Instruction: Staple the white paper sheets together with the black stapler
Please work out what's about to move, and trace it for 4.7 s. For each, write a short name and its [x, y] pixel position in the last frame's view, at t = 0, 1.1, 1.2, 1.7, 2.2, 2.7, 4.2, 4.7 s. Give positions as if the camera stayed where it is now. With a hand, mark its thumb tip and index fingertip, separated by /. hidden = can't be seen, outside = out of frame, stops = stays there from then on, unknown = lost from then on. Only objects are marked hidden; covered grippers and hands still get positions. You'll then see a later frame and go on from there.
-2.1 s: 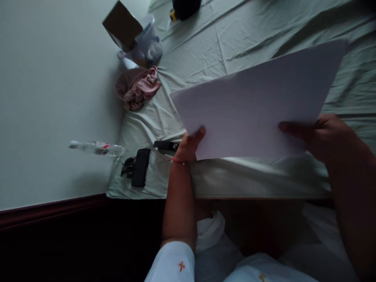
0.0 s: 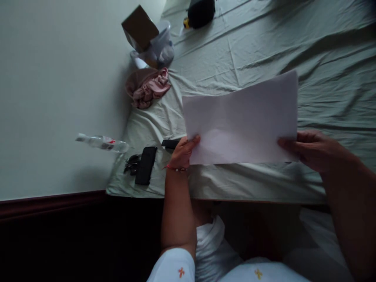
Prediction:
stack of white paper sheets: [242, 125] [253, 119] [254, 118] [251, 119] [251, 123] [245, 121] [248, 119] [258, 105]
black stapler: [172, 144] [172, 144] [176, 146] [186, 143] [188, 145] [187, 144] [190, 145] [174, 147]
left hand: [201, 136]/[201, 137] [180, 141]/[160, 134] [186, 144]/[172, 136] [197, 139]/[183, 136] [183, 136]/[179, 134] [182, 138]/[179, 135] [193, 139]/[191, 134] [183, 130]/[183, 127]
right hand: [278, 142]/[278, 147] [281, 135]/[281, 143] [279, 134]/[281, 141] [276, 136]/[280, 143] [279, 137]/[279, 143] [270, 140]/[274, 145] [270, 138]/[272, 143] [288, 132]/[288, 134]

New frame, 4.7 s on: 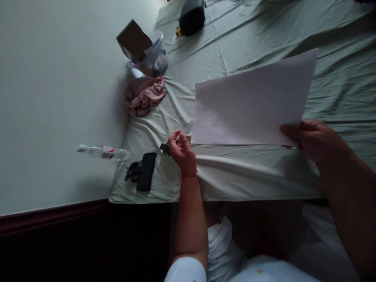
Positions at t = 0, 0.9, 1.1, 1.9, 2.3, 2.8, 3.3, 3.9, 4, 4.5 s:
stack of white paper sheets: [250, 106] [253, 111] [261, 106] [265, 105] [261, 107] [258, 106] [261, 107] [258, 110] stops
left hand: [179, 135]/[179, 131] [207, 135]/[203, 139] [206, 136]/[205, 139] [210, 136]/[204, 134] [213, 135]/[206, 141] [210, 134]/[205, 141] [208, 133]/[203, 140] stops
right hand: [279, 129]/[281, 132] [287, 122]/[286, 126] [293, 118]/[287, 123] [292, 116]/[293, 119] [292, 119]/[292, 118] [290, 120]/[290, 118] [295, 119]/[295, 121] [291, 120]/[291, 122] stops

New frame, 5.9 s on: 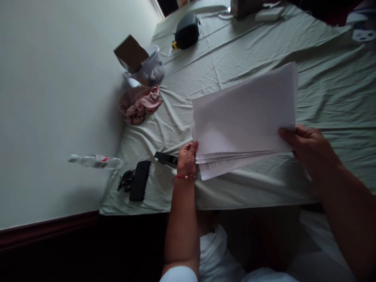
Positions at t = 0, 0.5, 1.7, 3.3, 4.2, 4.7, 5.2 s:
stack of white paper sheets: [246, 121] [245, 122] [251, 136] [243, 128] [238, 133] [232, 137] [230, 135]
left hand: [199, 139]/[196, 147] [201, 140]/[195, 145] [199, 148]/[189, 143] [203, 148]/[198, 143] [203, 141]/[205, 140] [201, 143]/[203, 144] [169, 139]/[181, 148]
right hand: [278, 131]/[274, 129] [279, 130]/[277, 130] [270, 141]/[278, 134] [267, 149]/[270, 136] [273, 130]/[276, 133] [266, 142]/[267, 145] [261, 143]/[261, 144]

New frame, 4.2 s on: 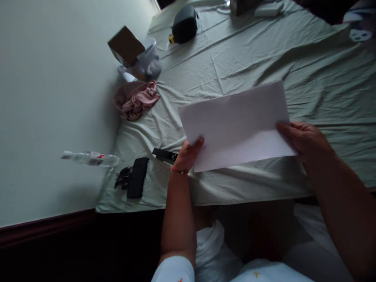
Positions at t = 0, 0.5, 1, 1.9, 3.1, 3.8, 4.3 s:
stack of white paper sheets: [238, 128] [232, 133] [230, 131] [228, 128] hidden [241, 127] [241, 127]
black stapler: [165, 156] [165, 156] [160, 154] [167, 152] [188, 148] [186, 152] [186, 154]
left hand: [203, 137]/[205, 136] [201, 138]/[202, 140] [169, 134]/[180, 144] [164, 151]/[156, 151] [186, 153]/[192, 138] [181, 157]/[192, 147] [180, 159]/[192, 146]
right hand: [273, 125]/[275, 128] [266, 137]/[266, 141] [261, 138]/[261, 140] [254, 139]/[255, 140] unknown

